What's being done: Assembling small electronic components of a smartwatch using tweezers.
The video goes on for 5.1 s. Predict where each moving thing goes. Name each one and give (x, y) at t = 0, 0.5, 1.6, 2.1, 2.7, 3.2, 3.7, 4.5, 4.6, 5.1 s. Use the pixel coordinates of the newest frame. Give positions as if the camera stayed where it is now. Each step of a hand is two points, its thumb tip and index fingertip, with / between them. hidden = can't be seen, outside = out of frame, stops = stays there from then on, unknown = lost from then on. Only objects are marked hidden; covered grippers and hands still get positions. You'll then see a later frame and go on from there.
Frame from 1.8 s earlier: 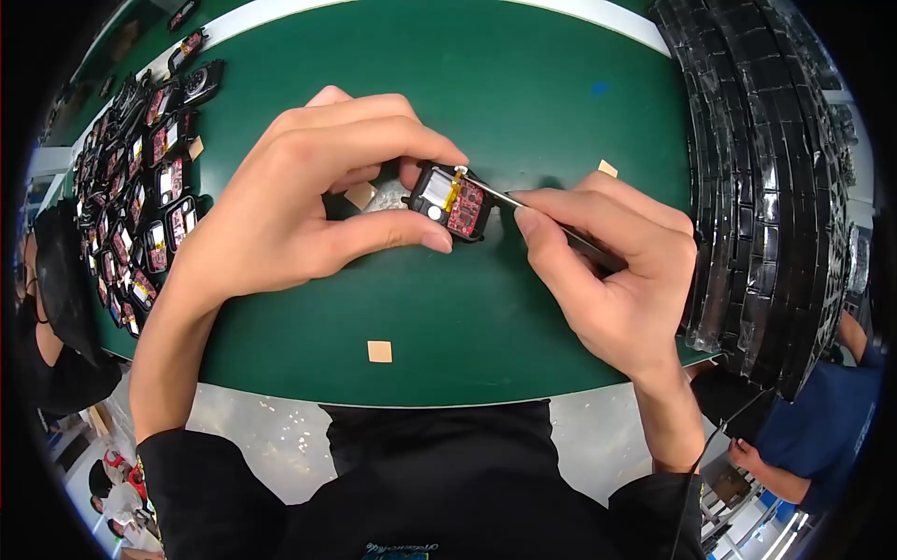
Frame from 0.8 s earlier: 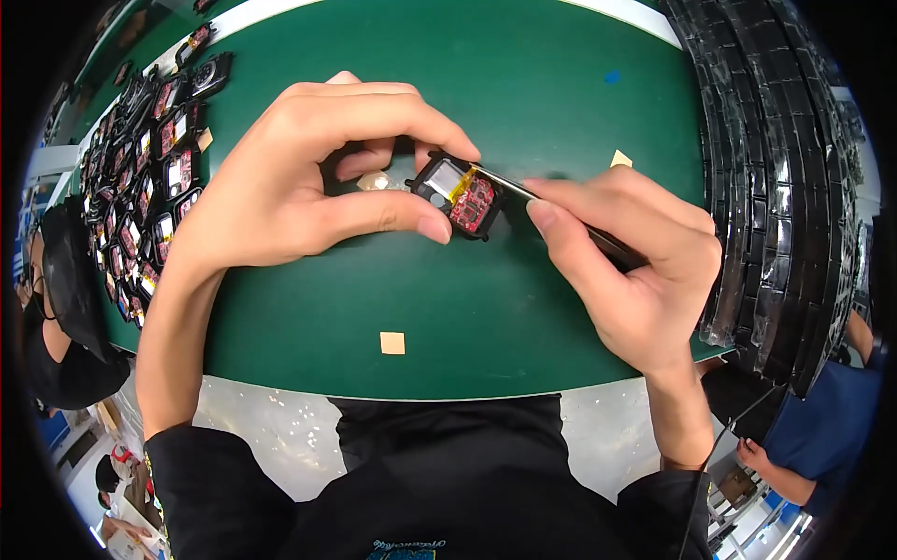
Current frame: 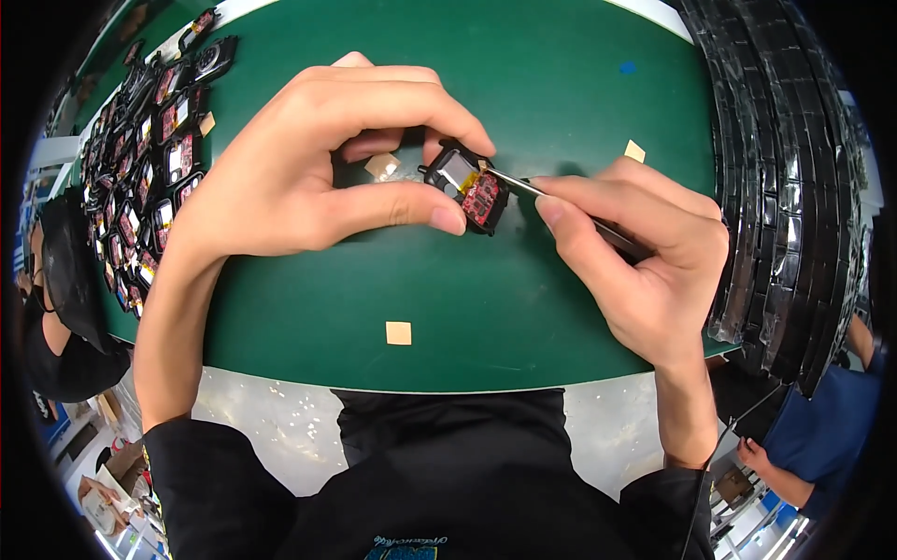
metal tweezers: (563, 210) (565, 217) (562, 224) (560, 224) (566, 228) (577, 216) (572, 217) (544, 205) (534, 195) (559, 221)
left hand: (433, 244)/(467, 155) (428, 242)/(462, 162) (438, 252)/(462, 169) (427, 254)/(452, 168) (417, 259)/(453, 166) (425, 256)/(465, 158) (430, 245)/(470, 143) (434, 244)/(471, 150) (432, 243)/(470, 148) (412, 256)/(453, 161)
right hand: (552, 209)/(544, 183) (555, 218)/(542, 192) (549, 223)/(535, 197) (548, 220)/(534, 197) (555, 228)/(544, 200) (563, 218)/(555, 189) (567, 212)/(562, 179) (550, 213)/(542, 180) (545, 210)/(537, 179) (546, 222)/(537, 198)

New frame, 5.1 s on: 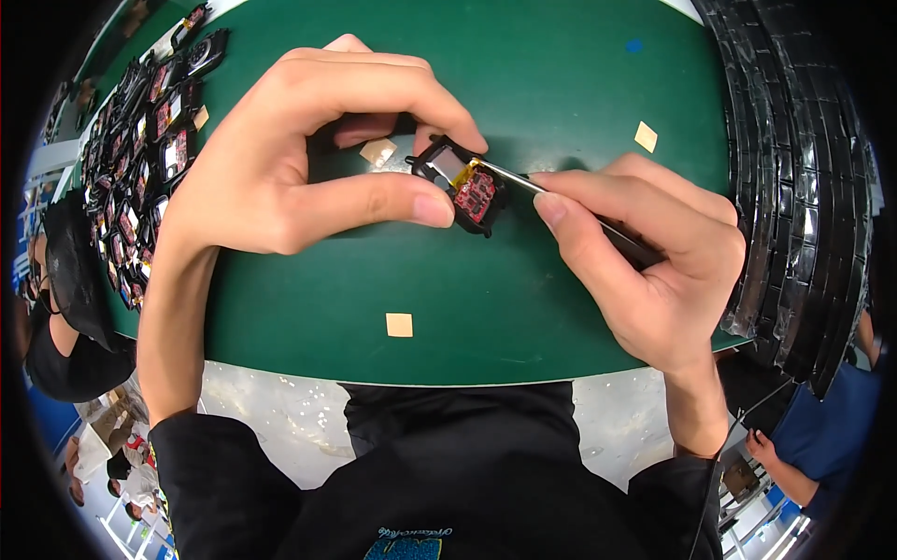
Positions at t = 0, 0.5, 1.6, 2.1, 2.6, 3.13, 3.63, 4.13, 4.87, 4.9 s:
metal tweezers: (566, 206) (563, 205) (563, 208) (560, 209) (556, 216) (633, 253) (608, 218) (604, 221) (613, 229) (613, 229)
left hand: (411, 243)/(453, 144) (419, 243)/(455, 146) (424, 241)/(453, 145) (421, 242)/(451, 145) (412, 242)/(448, 151) (438, 217)/(466, 144) unknown
right hand: (552, 207)/(542, 182) (550, 205)/(539, 181) (552, 207)/(544, 185) (547, 207)/(541, 188) (551, 216)/(539, 195) (618, 238)/(624, 215) (598, 225)/(594, 201) (594, 222)/(592, 194) (600, 223)/(604, 200) (603, 223)/(607, 201)

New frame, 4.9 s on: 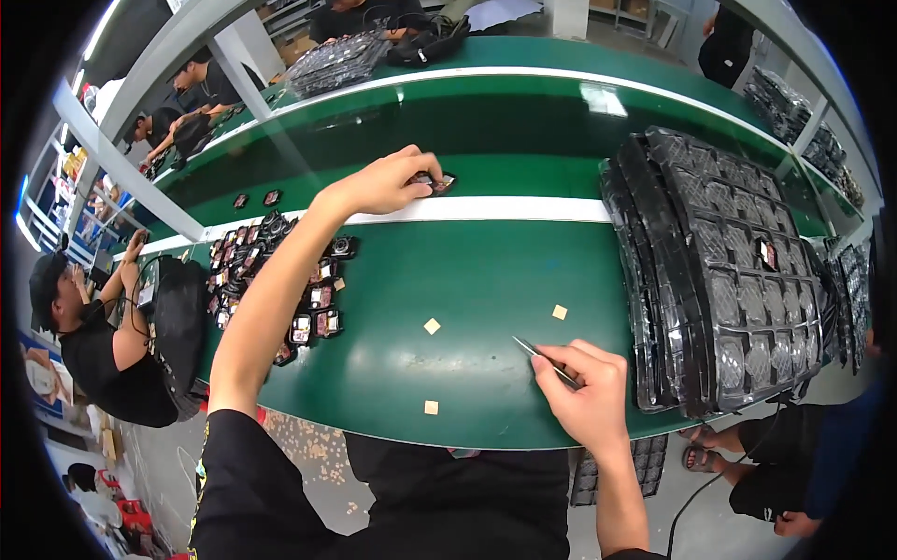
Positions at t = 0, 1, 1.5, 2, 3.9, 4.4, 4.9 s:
metal tweezers: (547, 363) (546, 363) (549, 365) (547, 364) (512, 354) (521, 368) (522, 370)
open black smartwatch case: (423, 181) hidden hidden (347, 279) stops
open black smartwatch case: (444, 182) (444, 182) (477, 213) (464, 307) (478, 342) (472, 350) (474, 352)
left hand: (425, 190)/(437, 178) (389, 268)/(413, 240) (474, 226)/(488, 197) (440, 346)/(461, 294) (457, 379)/(477, 328) (453, 389)/(472, 337) (455, 387)/(471, 340)
right hand: (540, 360)/(542, 348) (538, 360)/(541, 349) (540, 362)/(543, 348) (538, 361)/(542, 346) (520, 361)/(513, 343) (515, 369)/(510, 359) (518, 371)/(511, 361)

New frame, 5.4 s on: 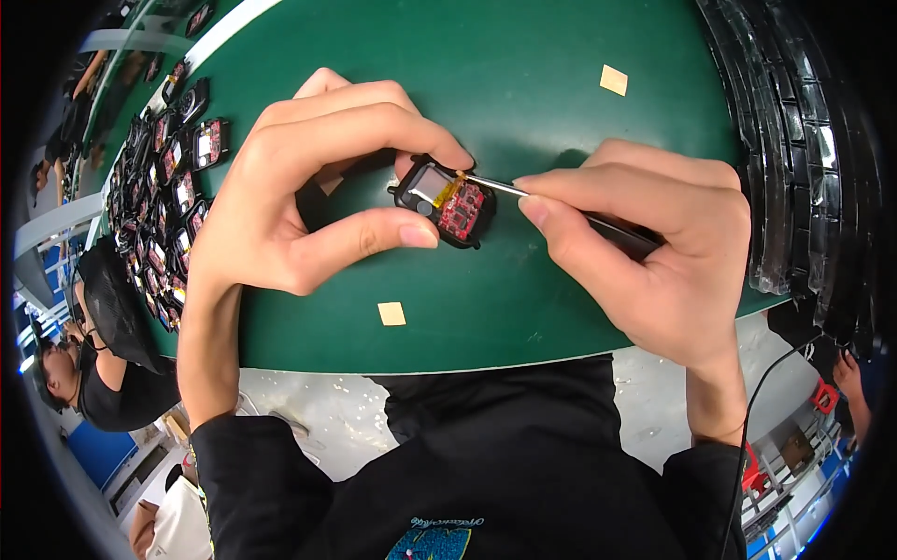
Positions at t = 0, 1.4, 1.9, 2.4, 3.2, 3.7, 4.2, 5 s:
metal tweezers: (558, 210) (561, 218) (607, 157) (575, 134) (571, 177) (598, 171) (594, 179) (563, 186)
open black smartwatch case: (444, 200) (449, 199) (450, 173) hidden hidden hidden hidden hidden
open black smartwatch case: hidden outside outside outside outside (432, 79) (401, 114) (448, 173)
left hand: (426, 266)/(437, 160) (421, 240)/(452, 162) (438, 220)/(443, 137) unknown
right hand: (549, 209)/(531, 191) (549, 211)/(546, 202) (582, 148)/(581, 127) (566, 131)/(561, 107) (558, 171)/(554, 143) (584, 162)/(587, 136) (580, 172)/(582, 148) (547, 181)/(536, 163)

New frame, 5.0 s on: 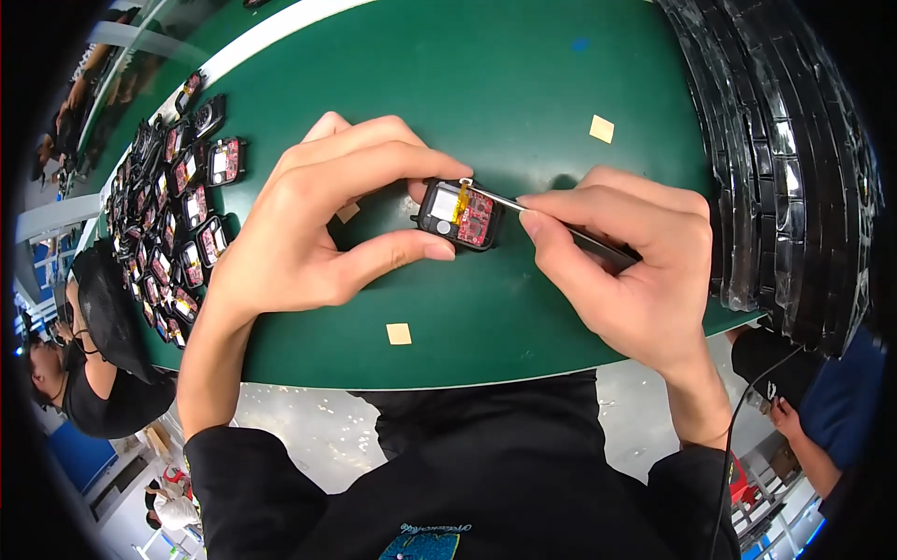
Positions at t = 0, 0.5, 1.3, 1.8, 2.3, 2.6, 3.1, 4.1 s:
metal tweezers: (554, 225) (557, 228) (545, 240) (545, 244) (539, 245) (538, 247) (575, 216) (567, 205)
open black smartwatch case: (460, 214) (461, 210) (448, 229) (448, 234) (445, 233) (444, 233) (445, 212) hidden
open black smartwatch case: (178, 30) (178, 30) (178, 30) (178, 30) (178, 30) (178, 30) (178, 30) outside
left hand: (432, 267)/(454, 178) (430, 259)/(449, 168) (422, 283)/(442, 189) (421, 283)/(444, 196) (418, 282)/(439, 199) (415, 281)/(437, 198) (425, 245)/(443, 176) outside
right hand: (540, 221)/(531, 205) (543, 226)/(543, 204) (533, 238)/(522, 220) (532, 240)/(522, 223) (529, 239)/(518, 225) (527, 241)/(516, 230) (563, 207)/(561, 189) (556, 202)/(551, 181)

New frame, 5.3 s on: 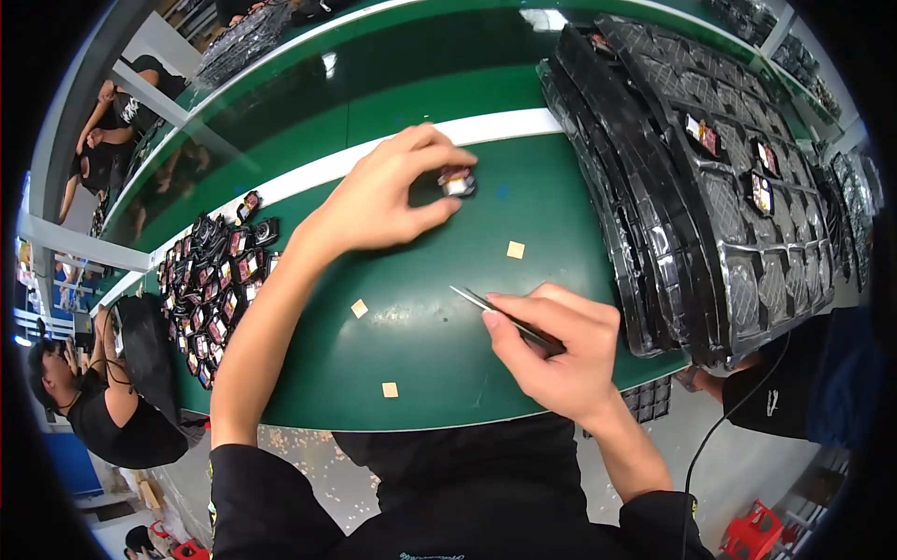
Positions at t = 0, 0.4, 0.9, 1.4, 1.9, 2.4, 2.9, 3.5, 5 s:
metal tweezers: (507, 319) (506, 316) (499, 331) (495, 326) (498, 322) (491, 327) (490, 330) (491, 332) (511, 302)
open black smartwatch case: (455, 181) (417, 288) (434, 320) (437, 320) (436, 313) (430, 323) (428, 324) (428, 325) (750, 153)
left hand: (449, 206)/(466, 164) (407, 317)/(416, 235) (425, 355)/(435, 293) (426, 360)/(435, 293) (427, 354)/(433, 289) (417, 363)/(428, 296) (419, 367)/(429, 301) (420, 364)/(429, 305) (571, 109)/(575, 82)
right hand: (493, 317)/(493, 297) (499, 316)/(494, 299) (495, 327)/(491, 318) (486, 324)/(479, 313) (491, 322)/(481, 304) (485, 326)/(475, 313) (487, 330)/(475, 320) (486, 329)/(475, 320) (493, 300)/(492, 284)

